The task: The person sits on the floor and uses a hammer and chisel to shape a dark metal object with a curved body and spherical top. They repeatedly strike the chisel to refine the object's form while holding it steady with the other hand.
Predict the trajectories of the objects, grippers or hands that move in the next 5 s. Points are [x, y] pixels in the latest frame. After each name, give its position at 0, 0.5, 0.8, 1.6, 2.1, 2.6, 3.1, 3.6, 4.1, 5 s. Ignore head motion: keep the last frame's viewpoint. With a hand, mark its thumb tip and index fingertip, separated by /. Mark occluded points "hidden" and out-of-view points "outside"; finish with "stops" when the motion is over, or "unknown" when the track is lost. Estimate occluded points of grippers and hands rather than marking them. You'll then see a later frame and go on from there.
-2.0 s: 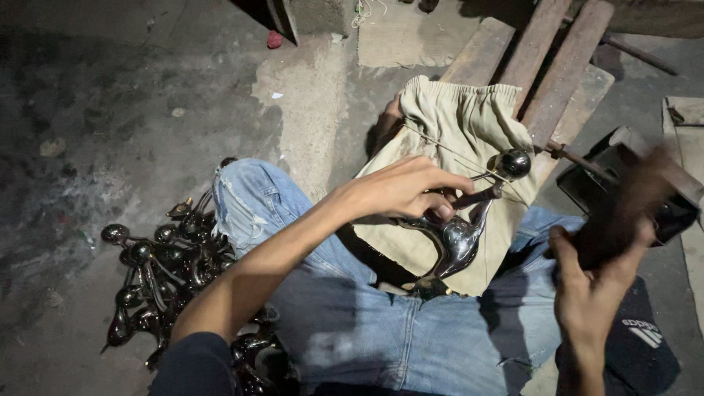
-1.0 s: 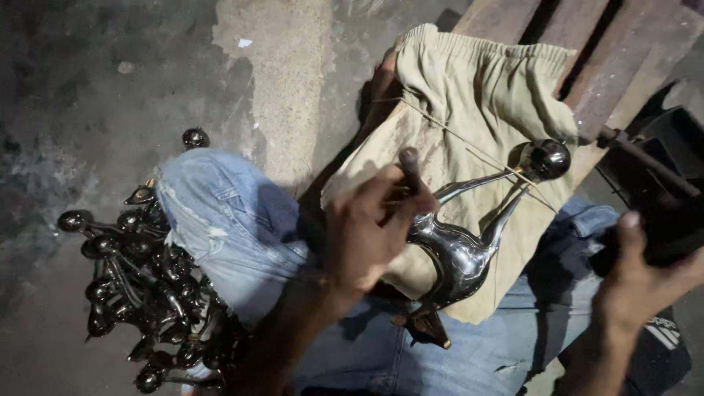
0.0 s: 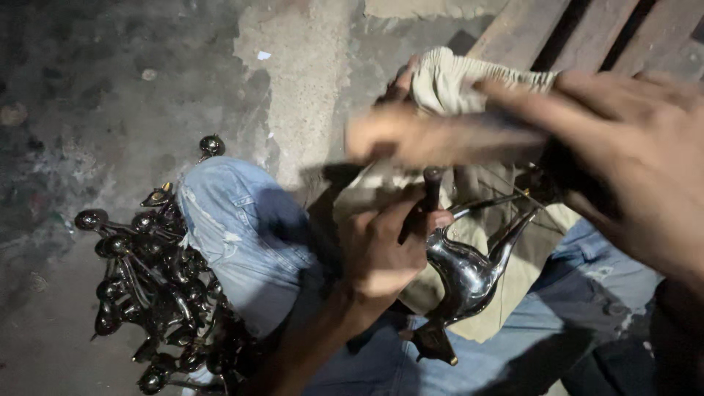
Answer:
metal chisel with red band: [431, 198] [422, 185] [443, 195] [481, 207] [473, 208] [463, 198] [460, 205] [470, 204] [461, 201] [482, 214]
flat wooden mallet stick: [468, 141] [547, 50] [593, 84] [614, 235] [633, 223] [526, 167] [515, 170] [652, 119] [626, 118] [676, 276]
left hand: [443, 209]/[435, 194] [419, 194]/[417, 180] [435, 195]/[442, 185] [464, 225]/[506, 192] [459, 225]/[498, 190] [448, 213]/[468, 168] [443, 216]/[461, 180] [453, 223]/[478, 181] [443, 219]/[464, 187] [472, 247]/[489, 210]
right hand: [544, 169]/[498, 89] [547, 125]/outside [573, 183]/[550, 110] [571, 273]/[619, 248] [567, 255]/[620, 196] [564, 219]/[576, 143] [557, 225]/[559, 159] [579, 201]/[636, 123] [571, 183]/[623, 97] [596, 274]/[639, 264]

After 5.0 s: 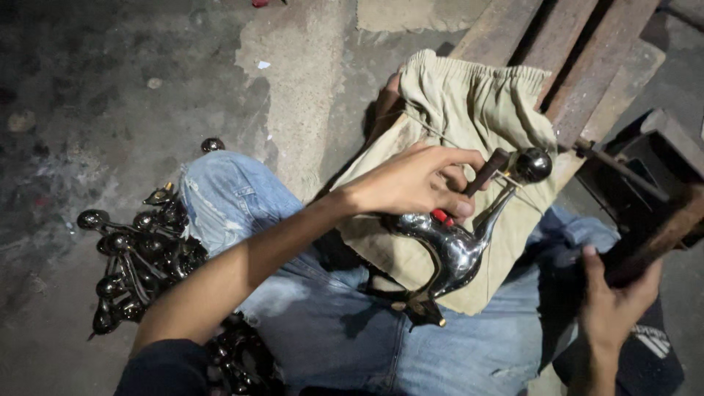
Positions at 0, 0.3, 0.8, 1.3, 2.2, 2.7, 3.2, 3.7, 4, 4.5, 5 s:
metal chisel with red band: [477, 183] [478, 182] [478, 183] [478, 189] [494, 210] [491, 204] [493, 206] [488, 194] [481, 190] [465, 180] [445, 179]
flat wooden mallet stick: [658, 240] [616, 176] [549, 160] [555, 168] [690, 217] [614, 194] [642, 198] [561, 185] [566, 174] [551, 140] [588, 70]
left hand: [470, 213]/[484, 180] [476, 210]/[487, 185] [473, 205]/[487, 176] [470, 211]/[486, 171] [469, 219]/[501, 209] [468, 211]/[504, 191] [467, 212]/[505, 194] [469, 207]/[498, 173] [470, 212]/[489, 168] [460, 204]/[469, 170] [449, 195]/[443, 187]
right hand: [586, 244]/[625, 232] [602, 216]/[633, 182] [573, 201]/[572, 138] [578, 201]/[588, 130] [607, 248]/[680, 209] [620, 250]/[657, 190] [587, 244]/[623, 187] [567, 227]/[589, 158] [579, 219]/[587, 156] [571, 183]/[566, 110] [554, 138]/[594, 70]

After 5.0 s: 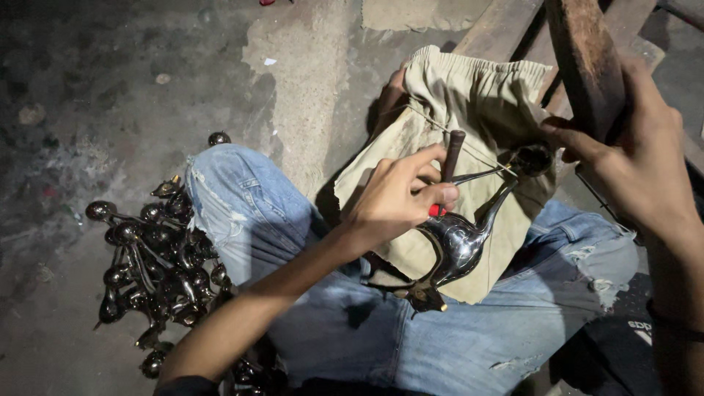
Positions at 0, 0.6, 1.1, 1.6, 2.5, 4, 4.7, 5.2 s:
metal chisel with red band: [448, 169] [446, 146] [452, 163] [455, 163] [434, 164] [461, 160] [453, 158] [438, 163]
flat wooden mallet stick: [586, 64] [694, 148] [702, 167] [525, 110] [471, 90] [497, 122] [525, 51] [477, 55]
left hand: [451, 185]/[445, 178] [453, 171]/[457, 144] [452, 176]/[454, 153] [457, 175]/[456, 151] [445, 183]/[431, 172] [462, 176]/[458, 141] [465, 175]/[451, 146] [457, 177]/[439, 167]
right hand: [554, 129]/[592, 64] [621, 200]/[682, 158] [623, 199]/[666, 177] [576, 138]/[557, 84] [541, 102]/[487, 37] [594, 137]/[538, 84] [564, 104]/[543, 21] [530, 90]/[497, 26]

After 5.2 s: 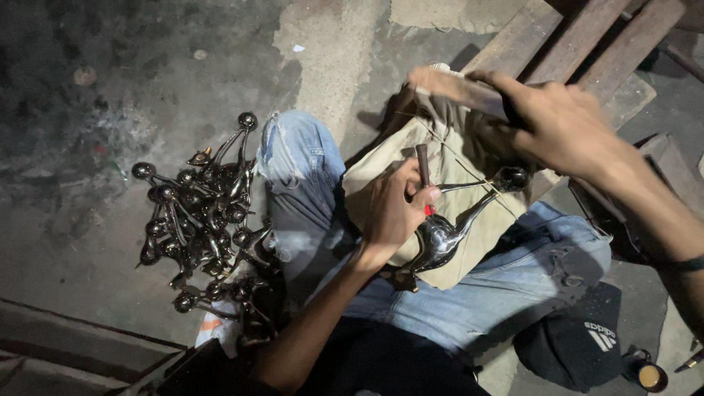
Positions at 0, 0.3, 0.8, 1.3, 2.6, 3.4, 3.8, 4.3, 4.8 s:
metal chisel with red band: [425, 178] [428, 178] [444, 177] [453, 183] [472, 216] [429, 183] [431, 182] [442, 185] [449, 194]
flat wooden mallet stick: [466, 95] [458, 113] [521, 86] [509, 156] [560, 221] [541, 117] [495, 102] [492, 154] [533, 151]
left hand: [438, 191]/[425, 181] [439, 192]/[429, 181] [446, 193]/[444, 164] [454, 193]/[459, 165] [455, 213]/[489, 211] [436, 197]/[434, 169] [436, 197]/[436, 173] [436, 195]/[444, 172] [442, 209]/[454, 183]
right hand: [505, 129]/[486, 73] [497, 139]/[469, 86] [528, 136]/[533, 69] [562, 189]/[534, 130] [544, 249]/[586, 204] [537, 160]/[558, 103] [538, 154]/[498, 113] [536, 181]/[513, 129] [552, 187]/[543, 127]

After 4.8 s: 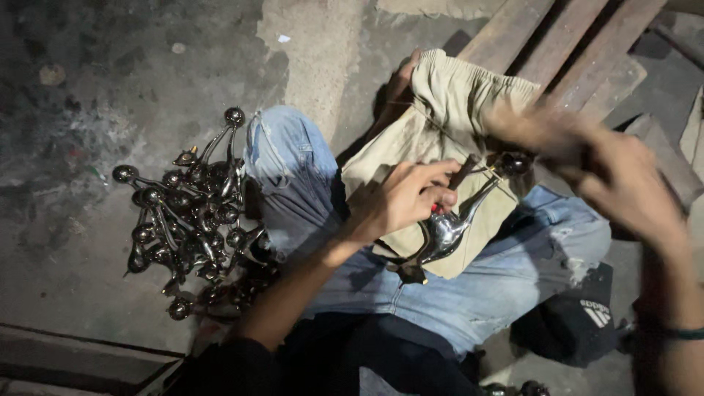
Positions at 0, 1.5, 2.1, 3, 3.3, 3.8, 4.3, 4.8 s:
metal chisel with red band: [454, 181] [467, 219] [462, 184] [448, 183] [440, 183] [431, 187] [456, 201] [457, 202]
flat wooden mallet stick: [539, 134] [601, 255] [616, 220] [503, 156] [504, 146] [477, 154] [573, 163] [562, 185]
left hand: [448, 196]/[460, 169] [448, 215]/[479, 211] [453, 197]/[471, 178] [437, 192]/[447, 171] [436, 190]/[438, 172] [430, 191]/[434, 186] [442, 203]/[459, 190] [439, 204]/[458, 192]
right hand: [559, 170]/[550, 109] [556, 257]/[562, 228] [560, 223]/[572, 221] [544, 182]/[536, 135] [540, 172]/[537, 109] [532, 179]/[509, 133] [553, 195]/[570, 171] [544, 200]/[555, 189]

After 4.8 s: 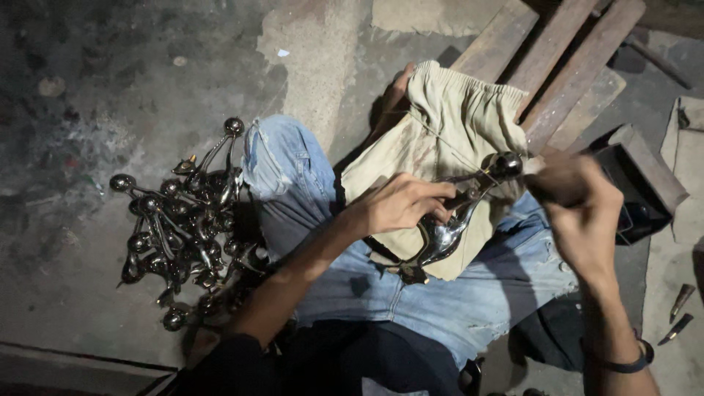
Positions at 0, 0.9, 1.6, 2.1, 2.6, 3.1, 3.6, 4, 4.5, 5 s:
metal chisel with red band: [455, 201] [426, 198] [412, 196] [423, 186] [428, 190] [441, 198] [442, 217] [410, 187] [408, 181] [402, 184]
flat wooden mallet stick: [556, 181] [469, 159] [448, 149] [486, 121] [479, 145] [499, 163] [525, 220] [565, 231] hidden hidden
black Adidas cap: [554, 332] [554, 332] [554, 332] [554, 332] [554, 332] [554, 332] [554, 332] [554, 332] [580, 330] [680, 348]
left hand: [437, 203]/[456, 192] [418, 199]/[426, 195] [413, 201]/[417, 203] [425, 193]/[424, 196] [424, 197]/[427, 186] [432, 203]/[438, 193] [424, 213]/[448, 207] [415, 195]/[424, 196] [415, 191]/[420, 181] [409, 192]/[413, 184]
right hand: [539, 197]/[549, 186] [505, 169]/[501, 131] [507, 153]/[470, 109] [528, 139]/[512, 103] [522, 155]/[495, 113] [538, 192]/[532, 140] [553, 232]/[558, 181] [527, 255]/[572, 233] [563, 328]/[621, 306] [687, 374]/outside

